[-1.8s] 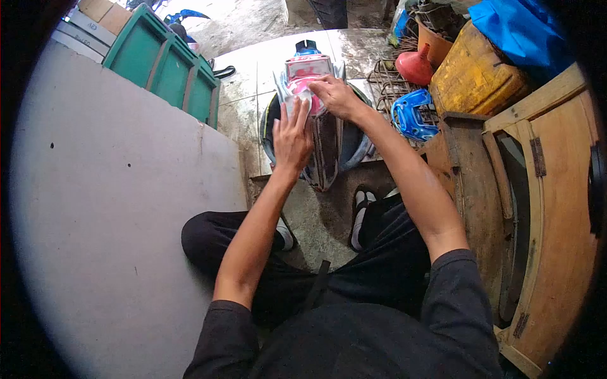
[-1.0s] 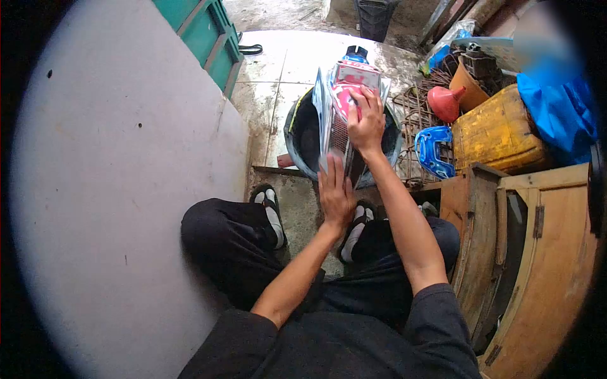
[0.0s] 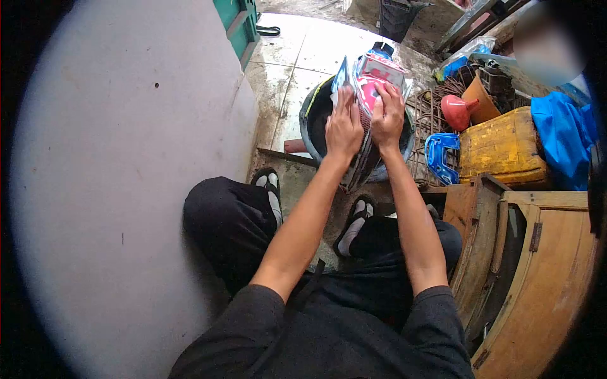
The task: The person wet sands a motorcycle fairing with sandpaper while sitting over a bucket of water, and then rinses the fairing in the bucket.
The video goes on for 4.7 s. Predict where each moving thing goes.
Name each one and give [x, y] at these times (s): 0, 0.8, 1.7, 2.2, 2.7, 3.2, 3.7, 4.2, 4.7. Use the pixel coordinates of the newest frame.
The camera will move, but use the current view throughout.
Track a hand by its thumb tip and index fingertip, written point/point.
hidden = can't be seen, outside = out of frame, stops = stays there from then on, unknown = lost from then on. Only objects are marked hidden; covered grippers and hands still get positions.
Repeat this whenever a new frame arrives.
small piece of sandpaper: [340, 97] [342, 128] [341, 122] [339, 126] [340, 129] [343, 132] [342, 129] [342, 126] [344, 115]
left hand: [355, 105]/[349, 87] [348, 134]/[346, 117] [347, 133]/[347, 116] [346, 133]/[346, 116] [346, 138]/[334, 121] [347, 140]/[341, 125] [347, 131]/[337, 116] [345, 133]/[340, 118] [347, 121]/[338, 108]

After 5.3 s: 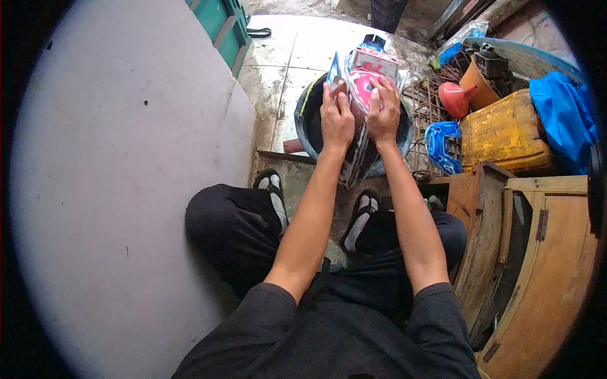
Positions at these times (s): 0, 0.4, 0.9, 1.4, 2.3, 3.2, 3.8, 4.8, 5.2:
small piece of sandpaper: [338, 90] [342, 84] [343, 83] [337, 98] [336, 131] [337, 145] [332, 126] [333, 142] [333, 131]
left hand: [340, 95]/[326, 86] [344, 91]/[329, 80] [346, 91]/[330, 79] [345, 107]/[338, 95] [346, 139]/[334, 125] [346, 147]/[334, 136] [339, 131]/[332, 131] [343, 148]/[332, 140] [345, 140]/[335, 133]

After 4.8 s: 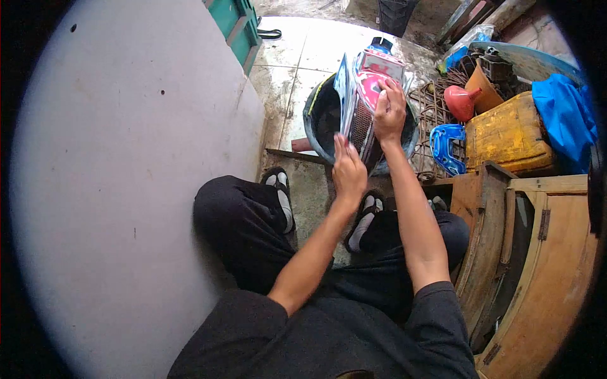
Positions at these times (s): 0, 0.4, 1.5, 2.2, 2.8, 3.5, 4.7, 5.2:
small piece of sandpaper: [340, 140] [340, 129] [353, 141] [345, 134] [344, 128] hidden hidden hidden
left hand: [350, 146]/[339, 138] [351, 138]/[342, 131] [365, 158]/[350, 138] [359, 148]/[346, 129] [348, 130]/[342, 118] [367, 137]/[351, 118] [357, 88]/[347, 74] [366, 90]/[357, 72]
right hand: [383, 93]/[380, 83] [383, 94]/[380, 84] [384, 93]/[381, 84] [372, 95]/[377, 84] [392, 98]/[397, 110] unknown

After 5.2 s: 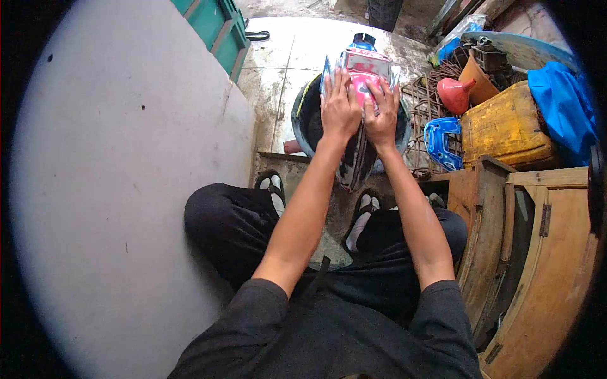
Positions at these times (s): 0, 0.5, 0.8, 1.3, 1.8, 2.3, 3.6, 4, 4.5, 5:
left hand: [352, 87]/[343, 70] [366, 88]/[360, 71] [365, 120]/[357, 100] [359, 164]/[353, 140] [362, 161]/[352, 137] [359, 138]/[348, 113] [350, 137]/[345, 122] [350, 126]/[345, 110] [354, 110]/[346, 95] [357, 102]/[347, 88]
right hand: [367, 99]/[367, 82] [381, 97]/[384, 81] [385, 97]/[386, 81] [384, 100]/[386, 85] [382, 97]/[380, 84] stops

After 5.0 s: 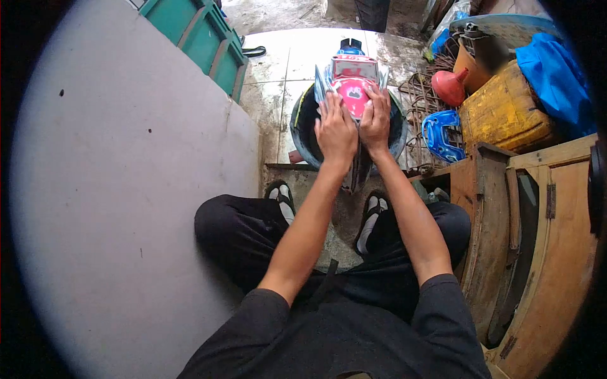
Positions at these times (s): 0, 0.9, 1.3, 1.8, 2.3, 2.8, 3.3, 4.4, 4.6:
left hand: [346, 107]/[337, 94] [343, 112]/[332, 98] [344, 113]/[335, 100] [347, 108]/[337, 95] [353, 135]/[340, 118] [350, 137]/[339, 121] [349, 132]/[338, 116] [347, 111]/[338, 96] [352, 137]/[343, 119]

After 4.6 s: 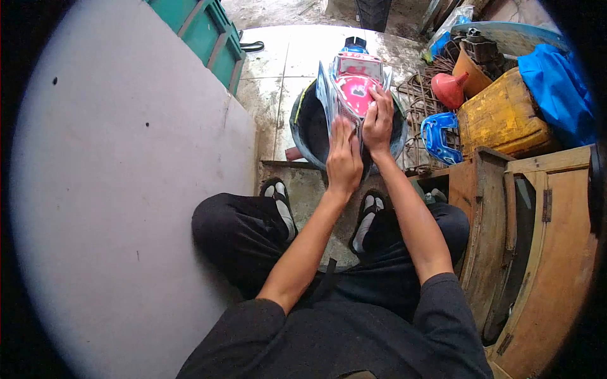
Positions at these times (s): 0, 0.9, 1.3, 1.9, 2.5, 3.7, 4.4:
left hand: [355, 136]/[346, 117] [351, 144]/[340, 124] [357, 183]/[348, 163] [357, 182]/[359, 161] unknown
right hand: [374, 105]/[371, 91] [375, 104]/[372, 90] [374, 104]/[372, 92] [371, 100]/[393, 100] [388, 100]/[384, 106] stops

